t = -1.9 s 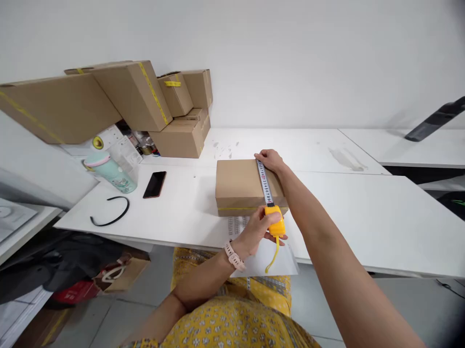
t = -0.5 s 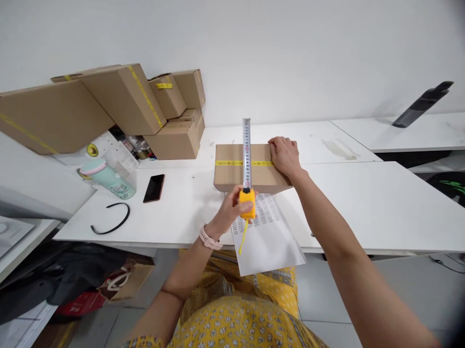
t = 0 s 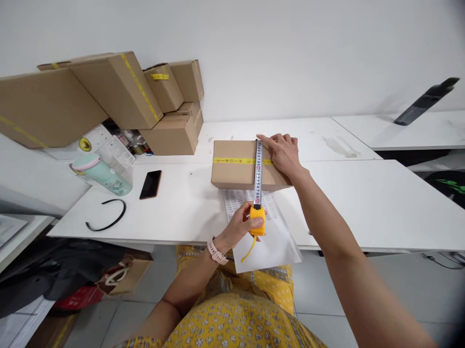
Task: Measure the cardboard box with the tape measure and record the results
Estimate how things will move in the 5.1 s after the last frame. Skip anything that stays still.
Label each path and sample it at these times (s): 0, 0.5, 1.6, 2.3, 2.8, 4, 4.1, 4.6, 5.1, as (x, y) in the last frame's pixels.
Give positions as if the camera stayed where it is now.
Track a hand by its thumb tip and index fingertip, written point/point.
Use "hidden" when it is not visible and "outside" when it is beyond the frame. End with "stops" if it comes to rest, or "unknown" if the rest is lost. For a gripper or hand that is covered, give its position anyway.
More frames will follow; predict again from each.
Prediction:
cardboard box with yellow tape: (248, 164) (248, 165) (252, 188) (254, 188) (256, 187) (266, 170) stops
yellow tape measure: (257, 220) (260, 222) (200, 208) (236, 184) (236, 184) (250, 163) stops
white paper sheet with writing: (265, 234) (265, 234) (265, 234) (265, 234) (259, 234) (263, 225) stops
black and clear pen: (315, 233) (315, 233) (315, 233) (315, 233) (315, 233) (309, 209) (304, 207) (293, 227) (232, 203)
left hand: (266, 220)/(260, 212) (271, 227)/(262, 214) (212, 212)/(198, 197) (235, 196)/(242, 177) (246, 218)/(242, 178) (257, 260)/(257, 231) (255, 259)/(257, 230) stops
right hand: (271, 145)/(258, 137) (269, 146)/(256, 140) (265, 207)/(266, 192) (270, 208)/(276, 191) (277, 221)/(286, 208) (307, 213)/(319, 208) (311, 214)/(315, 206) (306, 234)/(307, 237) (253, 211)/(256, 215)

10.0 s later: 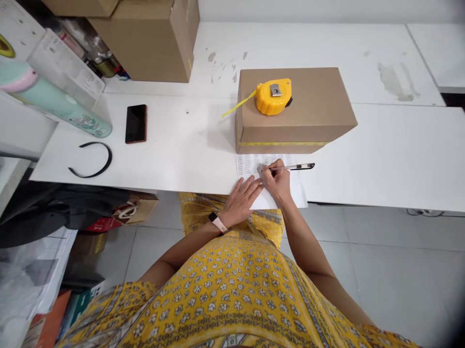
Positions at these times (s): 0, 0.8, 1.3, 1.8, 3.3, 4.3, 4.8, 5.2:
yellow tape measure: (273, 97) (273, 97) (273, 97) (273, 97) (277, 106) (206, 91) (219, 92) (221, 87)
black and clear pen: (289, 167) (291, 168) (291, 168) (291, 167) (352, 190) stops
left hand: (254, 206)/(263, 185) (254, 206)/(262, 186) (254, 206)/(263, 186) (253, 205)/(262, 186) (290, 119)/(286, 85) (211, 74)/(204, 82) (227, 74)/(221, 86) (232, 79)/(225, 80)
right hand: (264, 167)/(270, 171) (266, 167)/(271, 172) (266, 167)/(271, 171) (266, 166)/(271, 171) (358, 173)/(357, 162) (354, 94)/(352, 103) (336, 95)/(337, 105) (342, 92)/(347, 99)

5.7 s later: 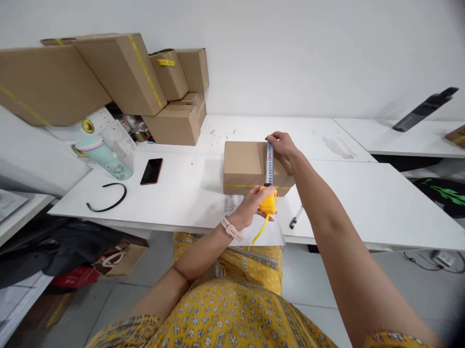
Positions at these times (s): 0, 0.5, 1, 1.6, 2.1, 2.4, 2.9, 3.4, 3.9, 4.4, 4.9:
cardboard box with yellow tape: (254, 168) (254, 168) (254, 168) (264, 159) (261, 157) (259, 156) (260, 157) (247, 168) (258, 165) stops
yellow tape measure: (268, 201) (273, 196) (219, 196) (225, 165) (256, 211) (256, 212) (254, 222) (233, 242) (238, 250) (240, 231) (245, 160)
white paper sheet with writing: (253, 221) (253, 221) (253, 221) (253, 221) (253, 221) (253, 221) (253, 221) (253, 221) (253, 221) (253, 210) (249, 219)
left hand: (279, 189)/(274, 195) (281, 181)/(276, 188) (226, 191)/(219, 185) (232, 156)/(226, 156) (266, 205)/(260, 201) (266, 209)/(259, 204) (261, 227)/(256, 209) (237, 252)/(238, 231) (241, 266)/(243, 240) (247, 245)/(238, 204) (250, 161)/(250, 149)
right hand: (268, 139)/(267, 142) (264, 141)/(263, 146) (319, 161)/(309, 162) (292, 139)/(285, 142) (287, 140)/(278, 131) (284, 140)/(271, 136) (279, 141)/(279, 131) (259, 179)/(265, 170) (299, 183)/(287, 183) (256, 216)/(251, 210) (261, 225)/(264, 213)

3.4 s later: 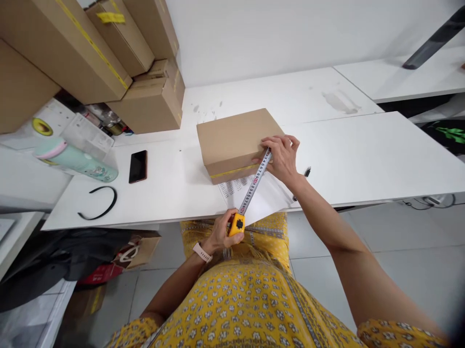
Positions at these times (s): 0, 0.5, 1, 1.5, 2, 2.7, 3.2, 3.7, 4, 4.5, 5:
cardboard box with yellow tape: (240, 145) (251, 139) stops
yellow tape measure: (237, 225) (243, 232) (241, 215) (235, 136) (231, 135) stops
black and clear pen: (302, 183) (302, 183) (302, 183) (302, 183) (302, 181) (259, 197) (254, 190) (256, 182) stops
left hand: (243, 235)/(240, 214) (248, 247)/(247, 221) (251, 228)/(236, 188) (241, 136)/(240, 122) (256, 227)/(253, 208) (255, 225)/(256, 205) stops
right hand: (255, 156)/(260, 144) (301, 153)/(286, 155) (257, 197)/(251, 190) (263, 202)/(264, 190) (300, 179)/(307, 173) (283, 183)/(267, 191) (244, 186)/(248, 186) (247, 186)/(254, 190) stops

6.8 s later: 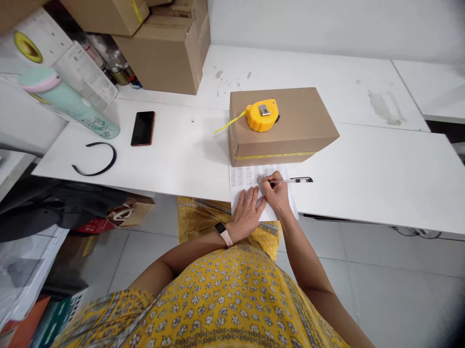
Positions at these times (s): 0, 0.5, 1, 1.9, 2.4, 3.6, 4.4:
black and clear pen: (288, 181) (287, 180) (287, 181) (289, 180) (290, 180) (308, 187) (311, 181)
left hand: (259, 218)/(264, 198) (258, 218)/(264, 197) (259, 220)/(264, 198) (259, 219)/(264, 197) (259, 219)/(264, 197) (256, 216)/(263, 198) (268, 126)/(262, 97)
right hand: (262, 179)/(269, 184) (262, 179)/(268, 183) (262, 179)/(268, 183) (264, 179)/(269, 184) (265, 180)/(270, 184) (283, 175)/(285, 180) (339, 182)/(341, 173)

